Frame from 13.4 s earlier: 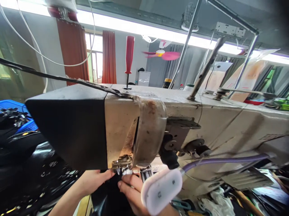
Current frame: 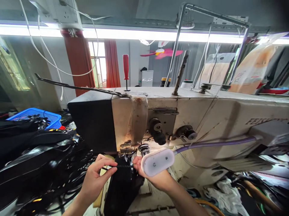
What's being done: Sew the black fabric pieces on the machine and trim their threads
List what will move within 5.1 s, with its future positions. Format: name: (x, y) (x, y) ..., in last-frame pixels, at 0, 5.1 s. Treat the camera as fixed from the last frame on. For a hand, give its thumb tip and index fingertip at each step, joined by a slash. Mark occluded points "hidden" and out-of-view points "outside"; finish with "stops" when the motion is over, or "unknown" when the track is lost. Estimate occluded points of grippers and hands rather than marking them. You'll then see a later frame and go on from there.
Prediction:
left hand: (116, 167)/(117, 166) (32, 179)/(43, 176)

